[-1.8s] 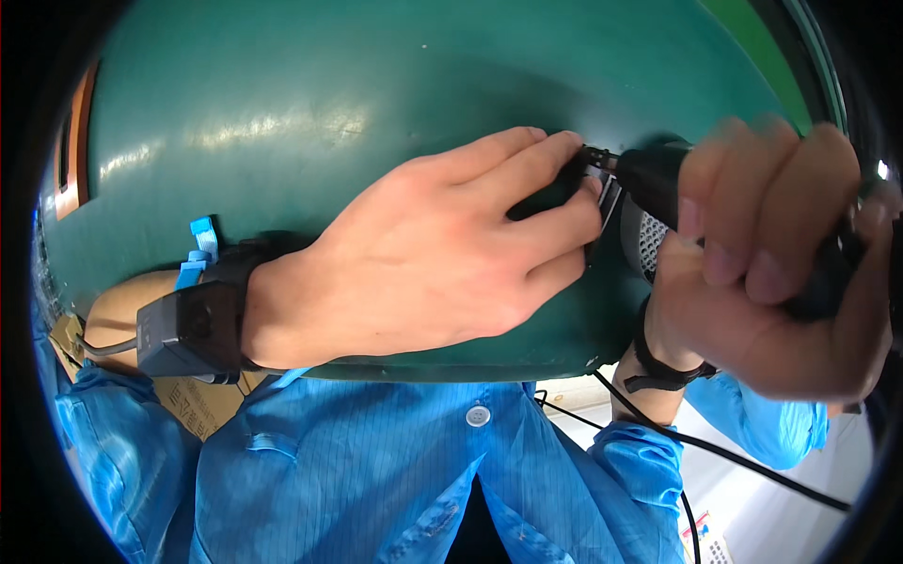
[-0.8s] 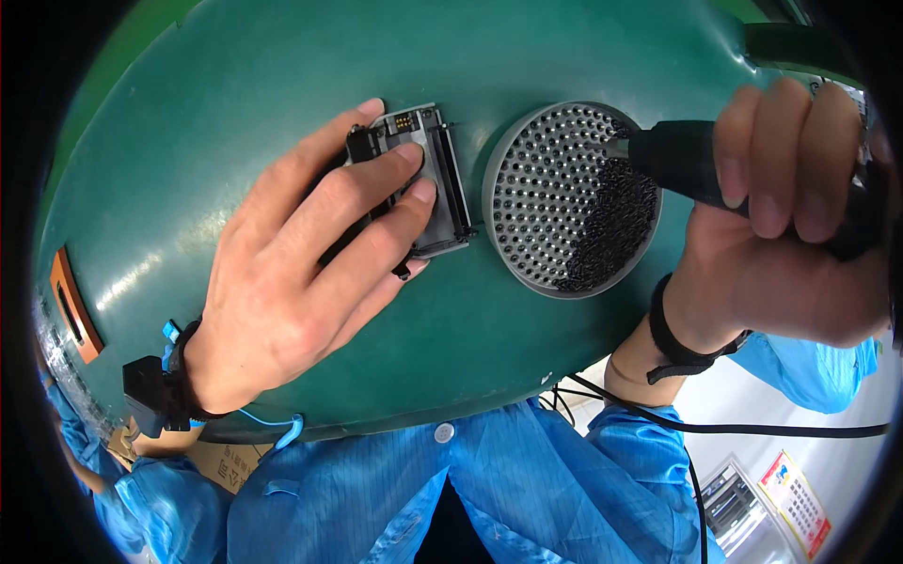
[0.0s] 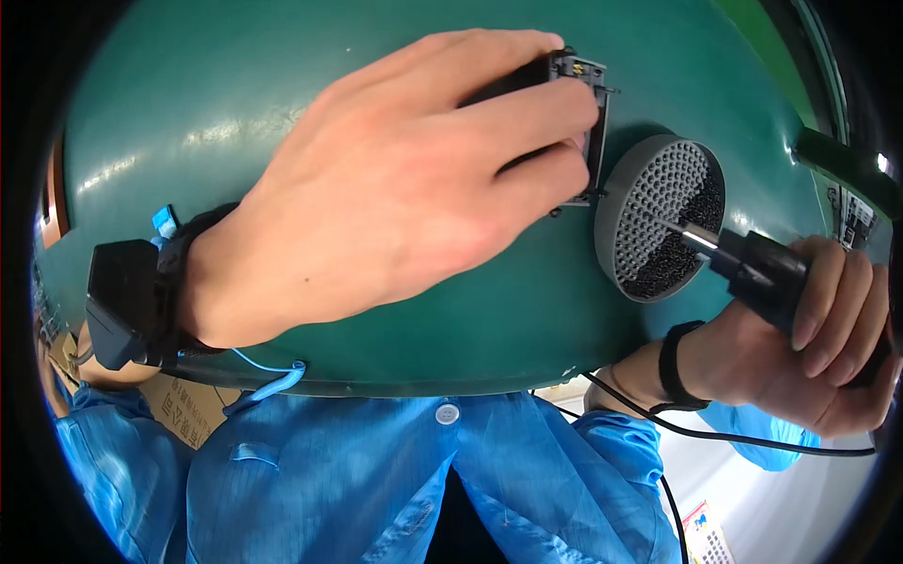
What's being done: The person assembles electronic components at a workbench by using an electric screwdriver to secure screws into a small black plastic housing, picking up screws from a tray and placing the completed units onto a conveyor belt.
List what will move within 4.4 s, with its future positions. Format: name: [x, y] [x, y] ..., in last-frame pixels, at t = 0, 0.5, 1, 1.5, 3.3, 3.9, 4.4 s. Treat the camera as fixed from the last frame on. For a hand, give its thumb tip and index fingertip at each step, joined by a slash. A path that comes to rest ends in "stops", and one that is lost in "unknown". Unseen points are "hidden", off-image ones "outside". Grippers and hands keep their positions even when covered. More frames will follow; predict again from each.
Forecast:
black electric screwdriver: [790, 292] [738, 286] [716, 292] [831, 297] [691, 221] [681, 233] [736, 255]
small black plastic housing: [571, 127] hidden hidden hidden [538, 119] [550, 129] [572, 113]

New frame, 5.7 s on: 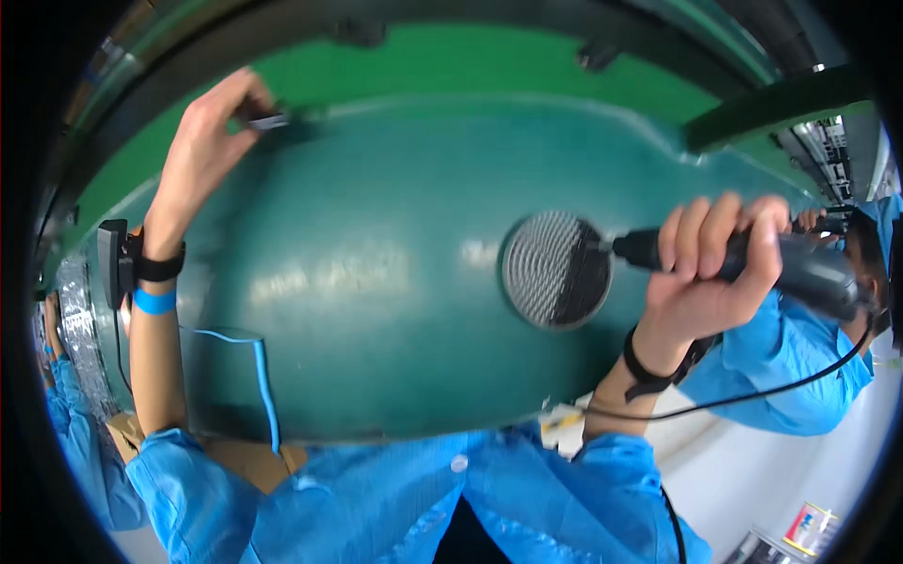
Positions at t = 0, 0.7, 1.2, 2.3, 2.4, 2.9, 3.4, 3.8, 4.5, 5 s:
black electric screwdriver: [727, 255] [651, 230] [653, 238] [612, 257] [610, 255] [592, 252] [589, 257] [679, 231] [659, 235] [655, 243]
small black plastic housing: [262, 116] [475, 312] [473, 310] [493, 294] [495, 293] [499, 291] [500, 287] [484, 301] [491, 303] [498, 290]
left hand: [254, 134]/[260, 110] [441, 362]/[462, 319] [442, 359]/[462, 313] [468, 335]/[474, 312] [470, 334]/[475, 312] [476, 326]/[477, 306] [471, 337]/[478, 312] [453, 352]/[471, 306] [457, 354]/[476, 306] [470, 333]/[477, 309]
right hand: [770, 223]/[757, 221] [760, 211]/[715, 181] [752, 203]/[702, 191] [705, 235]/[657, 261] [700, 234]/[653, 260] [683, 227]/[634, 255] [686, 230]/[635, 257] [767, 204]/[727, 220] [741, 202]/[699, 217] [755, 208]/[709, 226]

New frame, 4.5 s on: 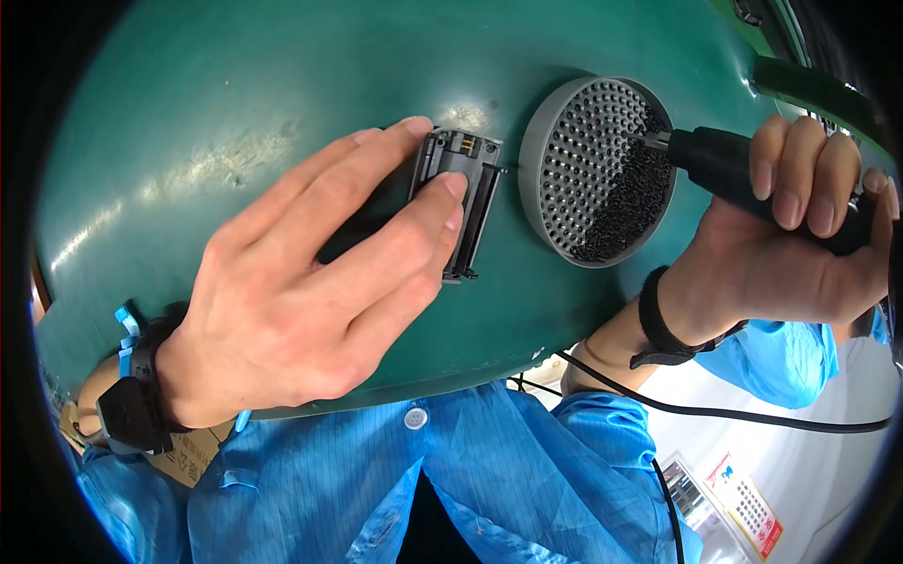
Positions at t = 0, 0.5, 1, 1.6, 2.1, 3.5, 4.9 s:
black electric screwdriver: [765, 179] [779, 199] [615, 136] [576, 169] [795, 175] [664, 292] [602, 313]
small black plastic housing: [454, 202] [469, 180] [447, 170] [450, 176] [446, 193] [447, 132] [434, 114]
left hand: [393, 281]/[429, 208] [416, 249]/[429, 212] [408, 247]/[409, 216] [406, 260]/[404, 231] [391, 272]/[416, 220] [373, 237]/[422, 150] [395, 230]/[400, 192]

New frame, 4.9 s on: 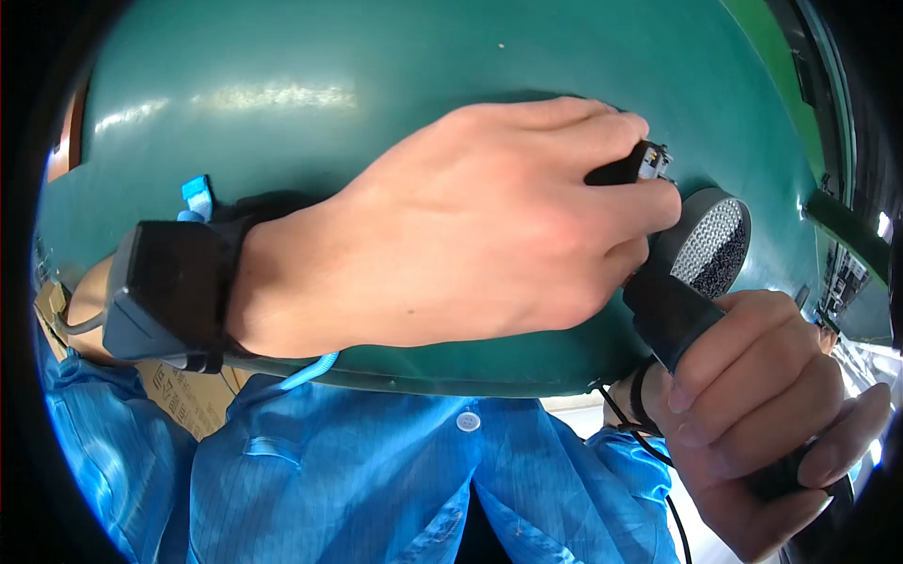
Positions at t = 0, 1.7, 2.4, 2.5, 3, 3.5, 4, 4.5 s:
black electric screwdriver: [720, 367] [805, 289] [832, 337] [823, 348] [755, 363] [752, 359] [750, 359] [740, 351]
small black plastic housing: [638, 183] [615, 199] [654, 199] [655, 198] [651, 183] stops
left hand: [561, 256]/[584, 228] [531, 252]/[605, 200] [545, 251]/[637, 203] [549, 254]/[636, 207] [578, 228]/[632, 204] [576, 234]/[620, 208] [558, 247]/[596, 220] [554, 245]/[585, 217]
right hand: [813, 505]/[825, 446] [869, 353]/[864, 313] unknown

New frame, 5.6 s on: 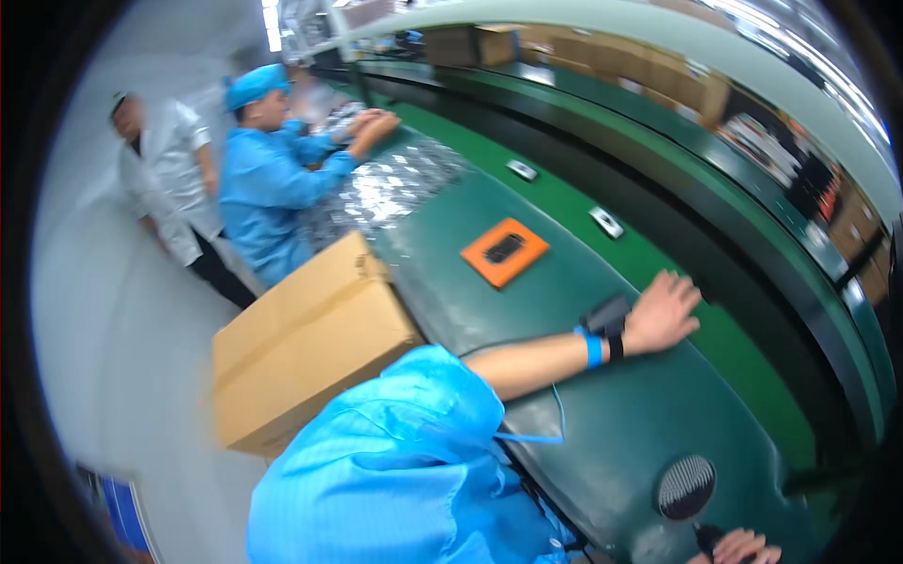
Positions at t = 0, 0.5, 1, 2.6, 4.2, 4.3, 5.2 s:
black electric screwdriver: [727, 550] [709, 502] [620, 487] hidden [722, 488] [720, 489] [707, 490]
small black plastic housing: [522, 169] [522, 169] [522, 169] hidden [613, 458] [610, 455] [599, 449]
left hand: [692, 325]/[694, 296] [526, 392]/[526, 370] [498, 415]/[507, 395] [545, 198]/[548, 197] [588, 456]/[607, 457] [587, 454]/[606, 455] [567, 449]/[604, 446]
right hand: [772, 558]/[762, 556] [754, 482]/[753, 482] [612, 455]/[614, 466] unknown

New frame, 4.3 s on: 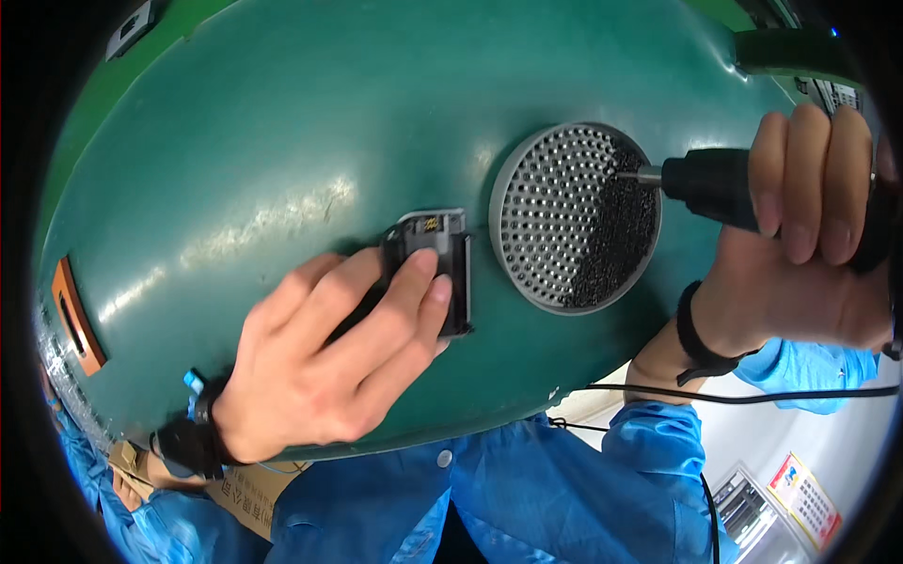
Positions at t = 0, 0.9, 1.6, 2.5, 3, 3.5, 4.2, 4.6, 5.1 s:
black electric screwdriver: [773, 193] [742, 213] [822, 301] [813, 255] [720, 173] [714, 168] [743, 239] [794, 191] [837, 353]
small black plastic housing: [429, 272] [400, 281] [386, 263] [386, 263] [416, 273] [418, 271] [418, 295] [418, 295] hidden
left hand: [396, 326]/[419, 297] [371, 346]/[395, 292] [612, 266]/[632, 242] [418, 360]/[402, 280] [387, 334]/[393, 281] [393, 336]/[401, 281] [375, 426]/[341, 361] [141, 301]/[179, 161] unknown

